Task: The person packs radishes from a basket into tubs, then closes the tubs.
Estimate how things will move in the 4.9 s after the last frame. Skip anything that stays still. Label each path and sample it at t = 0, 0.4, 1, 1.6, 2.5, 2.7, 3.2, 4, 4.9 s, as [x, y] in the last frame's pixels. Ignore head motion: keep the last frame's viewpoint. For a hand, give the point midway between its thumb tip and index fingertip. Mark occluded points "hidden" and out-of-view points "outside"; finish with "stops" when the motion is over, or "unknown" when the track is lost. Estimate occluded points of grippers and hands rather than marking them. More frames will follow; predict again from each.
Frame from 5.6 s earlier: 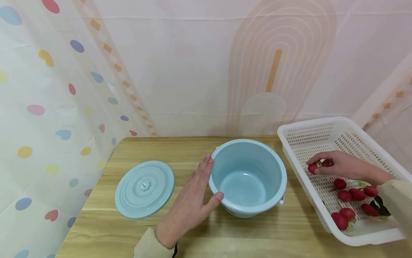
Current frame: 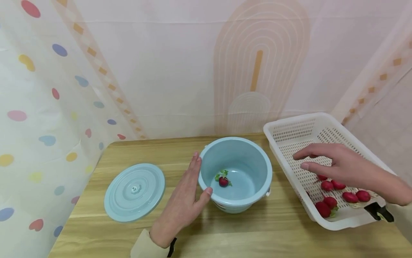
red radish: hidden hidden hidden hidden [309, 191] [313, 188] [323, 179] [326, 166] [293, 172]
right hand: [287, 163] [298, 176] [296, 188] [293, 194] [296, 191] [301, 187] [312, 178] [318, 167] [285, 176]

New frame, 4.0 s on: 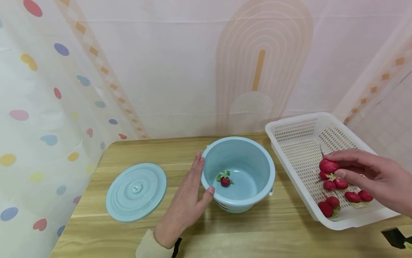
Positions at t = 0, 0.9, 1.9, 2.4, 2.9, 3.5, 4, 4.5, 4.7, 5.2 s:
red radish: [329, 166] [296, 172] [261, 173] [252, 171] [242, 192] [242, 192] hidden hidden hidden hidden
right hand: [321, 166] [288, 176] [253, 174] [241, 173] [233, 174] [258, 166] [289, 166] [310, 174] [313, 176] [321, 183]

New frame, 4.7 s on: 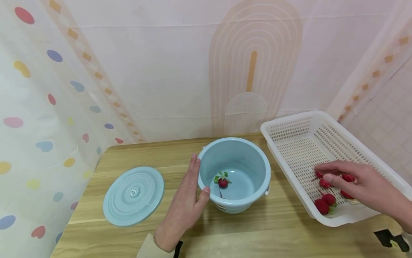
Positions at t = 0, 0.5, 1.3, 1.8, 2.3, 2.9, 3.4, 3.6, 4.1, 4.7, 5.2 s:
red radish: [329, 200] [329, 200] [329, 200] [329, 200] [327, 199] [328, 192] [327, 180] [327, 176] [323, 171] [317, 172] [307, 172]
right hand: [308, 174] [317, 181] [317, 193] [315, 198] [315, 202] [316, 194] [317, 179] [317, 175] [315, 172] [311, 174] [302, 176]

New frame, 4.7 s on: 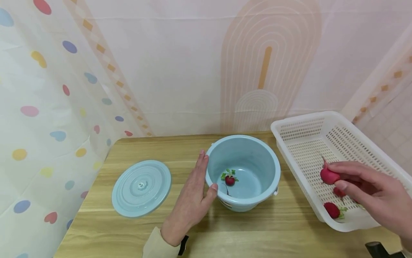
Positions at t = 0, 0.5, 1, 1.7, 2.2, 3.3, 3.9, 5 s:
red radish: [330, 175] [320, 175] [305, 173] [269, 171] [253, 173] [249, 180] stops
right hand: [322, 176] [314, 178] [297, 177] [259, 174] [242, 174] [254, 175] [293, 181] [321, 186]

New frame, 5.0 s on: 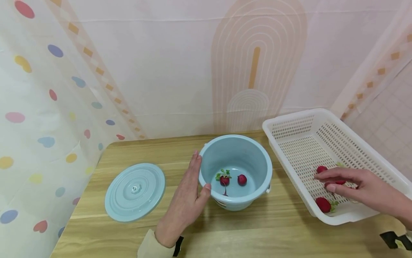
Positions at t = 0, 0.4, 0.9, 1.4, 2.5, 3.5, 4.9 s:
large red radish: [323, 205] [323, 205] [323, 205] [323, 205] [324, 191] [326, 176] [306, 170]
right hand: [312, 183] [311, 190] [309, 196] [309, 201] [312, 189] [317, 173] [301, 171]

